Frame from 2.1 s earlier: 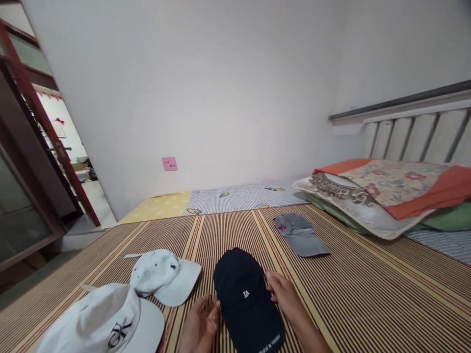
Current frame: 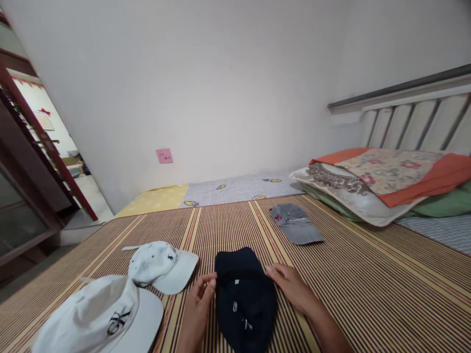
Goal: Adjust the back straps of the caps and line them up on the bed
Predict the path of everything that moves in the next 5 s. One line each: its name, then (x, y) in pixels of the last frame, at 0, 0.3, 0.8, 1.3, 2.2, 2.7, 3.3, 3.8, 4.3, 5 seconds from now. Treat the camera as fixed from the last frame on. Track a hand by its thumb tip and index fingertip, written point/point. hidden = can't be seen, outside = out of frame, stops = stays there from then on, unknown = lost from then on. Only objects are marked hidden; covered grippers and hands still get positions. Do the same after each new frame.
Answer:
navy baseball cap: (245, 299) (245, 301) (243, 299) (244, 299) (239, 297) (240, 297) (239, 295) stops
left hand: (215, 277)/(218, 276) (221, 284)/(223, 278) (237, 324)/(236, 293) (239, 319)/(234, 295) (219, 300)/(222, 302) (227, 308)/(227, 316) (225, 298)/(225, 308) (227, 303)/(227, 311) (229, 308)/(225, 313) (231, 313)/(229, 318)
right hand: (265, 265)/(273, 281) (259, 270)/(259, 272) (254, 325)/(254, 314) (260, 310)/(258, 305) (256, 301)/(260, 297) (258, 302)/(257, 298) (246, 279)/(248, 287) (243, 294)/(242, 296) (243, 298)/(243, 298) (241, 305)/(240, 308)

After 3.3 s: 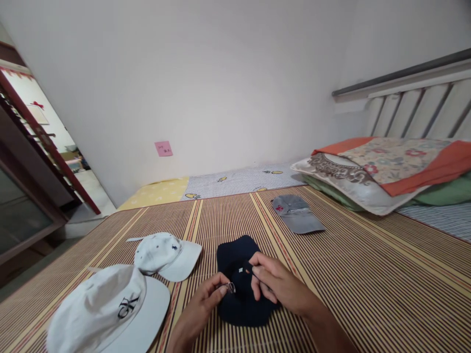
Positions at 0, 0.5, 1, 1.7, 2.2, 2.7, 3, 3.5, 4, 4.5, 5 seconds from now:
left hand: (229, 284)/(229, 293) (232, 288)/(231, 296) (233, 293)/(229, 298) (235, 298)/(233, 302) (235, 297)/(233, 303) (236, 297)/(235, 301) (236, 298)/(235, 301) (236, 293)/(235, 298) (238, 296)/(237, 301) (238, 296)/(236, 301) (238, 299)/(236, 305)
right hand: (250, 266)/(251, 273) (247, 280)/(246, 282) (247, 284)/(247, 284) (245, 290)/(244, 293) (246, 295)/(245, 298) (245, 299)/(246, 301) (249, 300)/(246, 302) (249, 299)/(248, 302) (249, 296)/(247, 301) (249, 299)/(247, 304) (251, 305)/(248, 308)

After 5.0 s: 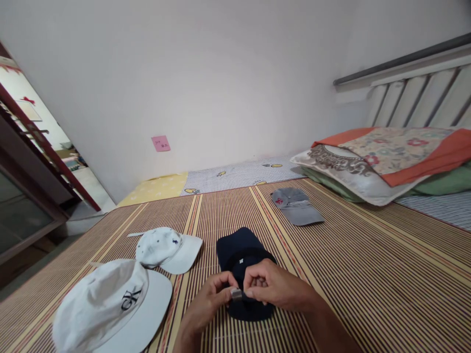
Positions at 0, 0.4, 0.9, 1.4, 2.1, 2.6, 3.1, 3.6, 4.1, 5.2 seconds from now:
left hand: (238, 290)/(236, 295) (238, 290)/(236, 294) (240, 287)/(237, 294) (242, 285)/(238, 290) (242, 287)/(241, 295) (243, 287)/(240, 295) (243, 286)/(239, 295) (237, 281)/(236, 290) (236, 278)/(234, 286) (239, 276)/(236, 287)
right hand: (250, 295)/(248, 298) (247, 292)/(244, 295) (248, 292)/(245, 295) (246, 287)/(243, 287) (252, 296)/(248, 298) (261, 298)/(254, 300) (249, 292)/(247, 298) (269, 287)/(259, 277) (260, 280)/(255, 278) (251, 282)/(247, 285)

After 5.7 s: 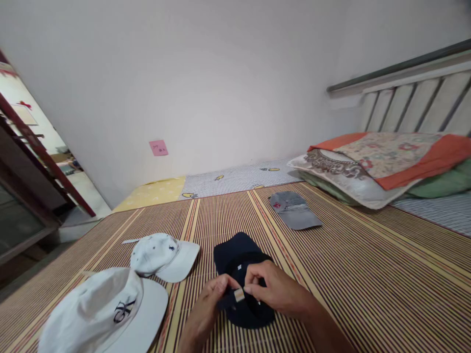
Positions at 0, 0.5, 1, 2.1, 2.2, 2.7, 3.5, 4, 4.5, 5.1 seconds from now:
left hand: (226, 275)/(239, 294) (238, 294)/(231, 294) (231, 286)/(226, 295) (231, 285)/(226, 293) (232, 287)/(227, 293) (233, 286)/(227, 294) (238, 299)/(235, 296) (234, 288)/(229, 295) (227, 274)/(224, 286) (235, 288)/(231, 290)
right hand: (249, 288)/(250, 295) (247, 285)/(248, 291) (265, 283)/(265, 283) (261, 259)/(260, 266) (262, 263)/(258, 267) (259, 275)/(254, 271) (258, 273)/(252, 271) (261, 271)/(255, 272) (267, 274)/(268, 283) (265, 274)/(269, 283)

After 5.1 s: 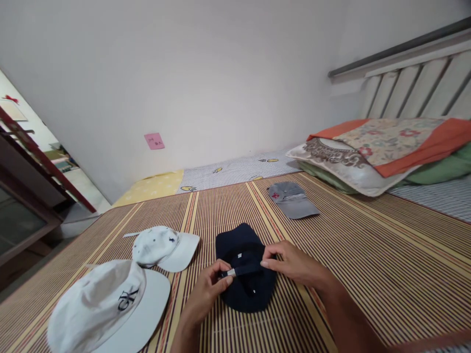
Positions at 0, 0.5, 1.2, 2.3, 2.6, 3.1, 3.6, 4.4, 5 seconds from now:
left hand: (234, 276)/(230, 277) (229, 272)/(227, 277) (215, 263)/(219, 264) (234, 280)/(233, 277) (235, 280)/(232, 285) (225, 275)/(225, 284) (210, 273)/(215, 249) (213, 279)/(225, 264) (219, 274)/(230, 259)
right hand: (263, 262)/(267, 270) (264, 260)/(262, 262) (281, 246)/(268, 244) (246, 262)/(247, 268) (242, 264)/(255, 283) (254, 248)/(260, 263) (278, 256)/(259, 241) (269, 255)/(259, 258) (273, 249)/(264, 248)

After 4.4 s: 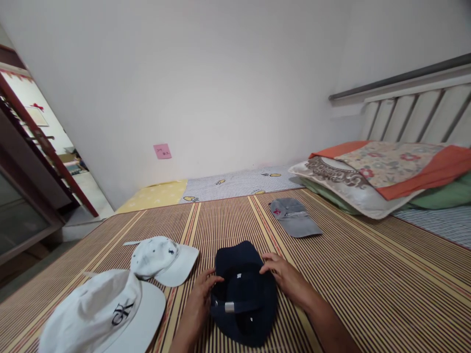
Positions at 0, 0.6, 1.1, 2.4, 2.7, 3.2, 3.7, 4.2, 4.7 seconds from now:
navy baseball cap: (244, 293) (249, 293) (250, 294) (248, 298) (242, 288) (237, 280) (248, 290) stops
left hand: (210, 297)/(224, 281) (218, 291)/(229, 276) (217, 301)/(232, 287) (218, 290)/(227, 280) (214, 287)/(220, 276) (206, 279)/(208, 259) (214, 282)/(216, 272) (216, 282)/(217, 270) (219, 283)/(218, 268)
right hand: (270, 275)/(259, 277) (273, 268)/(265, 267) (267, 268)/(261, 270) (267, 270)/(258, 266) (269, 267)/(258, 268) (275, 281)/(261, 271) (288, 250)/(263, 253) (283, 251)/(253, 252) (282, 253)/(252, 260)

